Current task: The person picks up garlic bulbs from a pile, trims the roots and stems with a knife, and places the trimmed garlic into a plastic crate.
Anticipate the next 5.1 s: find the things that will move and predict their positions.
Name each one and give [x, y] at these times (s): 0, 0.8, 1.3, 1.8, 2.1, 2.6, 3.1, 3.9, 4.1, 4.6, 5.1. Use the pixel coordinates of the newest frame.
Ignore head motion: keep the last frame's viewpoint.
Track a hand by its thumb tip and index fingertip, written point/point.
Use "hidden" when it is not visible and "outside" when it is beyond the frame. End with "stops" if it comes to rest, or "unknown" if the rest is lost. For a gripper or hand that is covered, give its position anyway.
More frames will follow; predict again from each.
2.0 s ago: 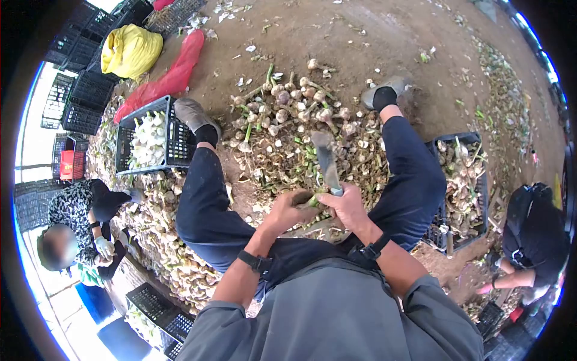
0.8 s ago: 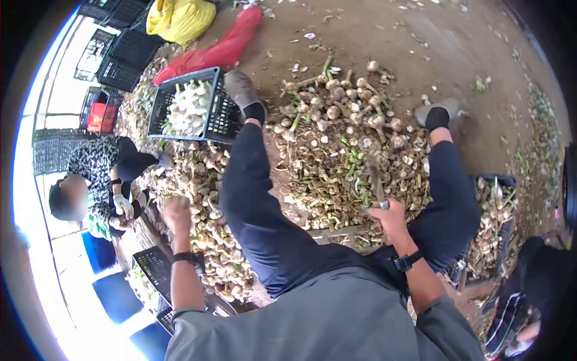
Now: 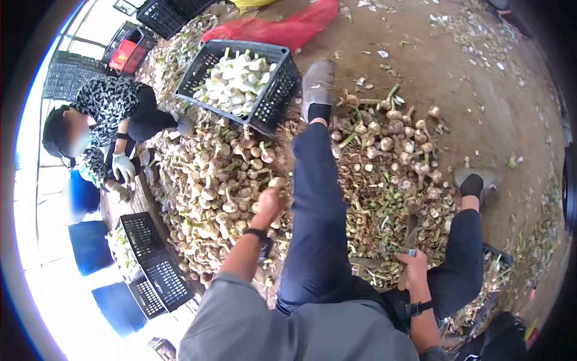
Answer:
cleaver knife: [411, 236] [424, 238] [423, 228] [434, 225] [434, 232] [440, 261] [399, 263] [433, 250] [438, 247] [443, 253] [421, 252]
garlic bulb with long green stem: [335, 151] [335, 151] [362, 175] [401, 245] [384, 232] [396, 230] [400, 242] [401, 255] [403, 253] [408, 263] [401, 256]
left hand: [283, 195]/[282, 187] [337, 148]/[337, 134] [368, 176]/[359, 159] [407, 261]/[400, 240] [389, 246]/[377, 217] [403, 247]/[402, 228] [398, 259]/[406, 234] [403, 278]/[405, 256] [410, 275]/[412, 241] [412, 266]/[419, 255] [408, 260]/[408, 252]
right hand: [398, 254]/[403, 253] [409, 258]/[410, 256] [409, 248]/[410, 248] [413, 244]/[413, 247] [412, 254]/[412, 256] [428, 268]/[429, 261] [406, 283]/[414, 276] [427, 265]/[431, 262] [420, 263]/[414, 264] [415, 271]/[413, 267] [409, 266]/[413, 262]

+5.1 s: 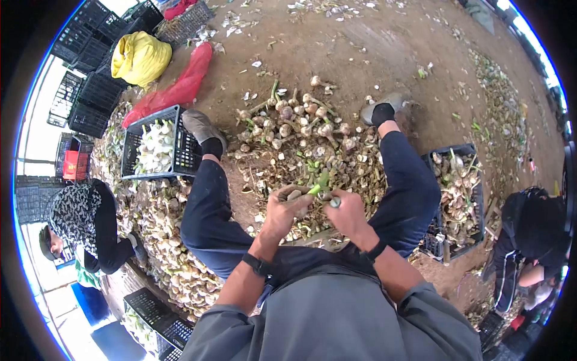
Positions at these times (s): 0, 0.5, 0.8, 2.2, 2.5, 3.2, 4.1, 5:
cleaver knife: [329, 188] [332, 168] [350, 168] [365, 176] [370, 170] [359, 170] [305, 211] [347, 172]
garlic bulb with long green stem: [301, 198] [301, 212] [313, 205] hidden hidden hidden hidden hidden
garlic bulb with stem: hidden hidden hidden hidden hidden [341, 194] [308, 199] [321, 204]
left hand: [309, 198]/[309, 192] [299, 192]/[304, 193] [277, 194]/[261, 160] [333, 156]/[337, 139] [318, 151]/[318, 149] [335, 202]/[334, 186] [320, 212]/[314, 208] [329, 208]/[306, 174]
right hand: [324, 204]/[330, 200] [318, 198]/[320, 199] [334, 194]/[335, 194] [357, 195]/[358, 196] [362, 183]/[364, 184] [349, 183]/[353, 184] [325, 224]/[332, 219] [333, 201]/[327, 200]

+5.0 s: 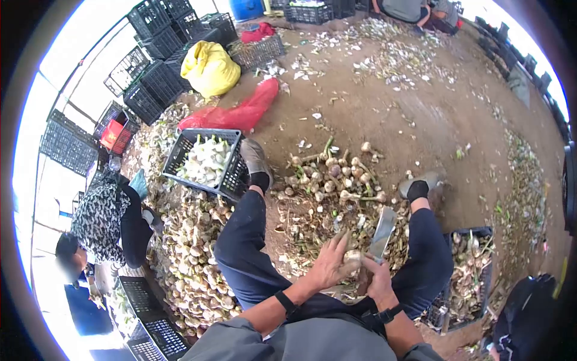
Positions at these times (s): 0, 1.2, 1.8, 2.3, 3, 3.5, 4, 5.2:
cleaver knife: [381, 236] [369, 261] [374, 247] [446, 257] [403, 200] [360, 202] [329, 207] [342, 214]
garlic bulb with stem: [352, 259] [308, 243] hidden hidden hidden hidden hidden hidden
small garlic bulb with stem: hidden hidden hidden hidden [300, 211] [294, 205] [312, 217] [323, 227]
left hand: [359, 263]/[348, 230] [318, 250]/[316, 238] [178, 260]/[172, 254] [159, 229]/[159, 216] [283, 203]/[283, 198] [292, 213]/[298, 207] [318, 220]/[309, 210] [325, 231]/[327, 221]
right hand: [363, 259]/[358, 257] [361, 274]/[365, 272] [363, 268]/[366, 271] [422, 288]/[421, 285] [387, 215]/[389, 214] [349, 218]/[351, 219] [330, 223]/[335, 222] [345, 228]/[347, 228]

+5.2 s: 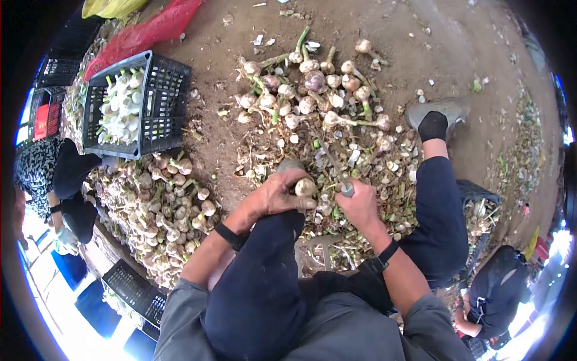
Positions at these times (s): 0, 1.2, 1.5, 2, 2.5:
cleaver knife: [334, 166] [330, 168] [356, 158] [339, 148] [297, 183]
garlic bulb with green stem: [268, 101] [268, 101] [289, 110] [313, 185] [303, 172]
left hand: [312, 206]/[312, 184] [273, 132]/[262, 119] [283, 139]/[279, 136] [316, 203]/[317, 175] [310, 192]/[307, 186]
right hand: [342, 193]/[342, 189] [331, 202]/[332, 200] [344, 187]/[344, 189] [326, 176]/[322, 181] [320, 204]/[327, 203]

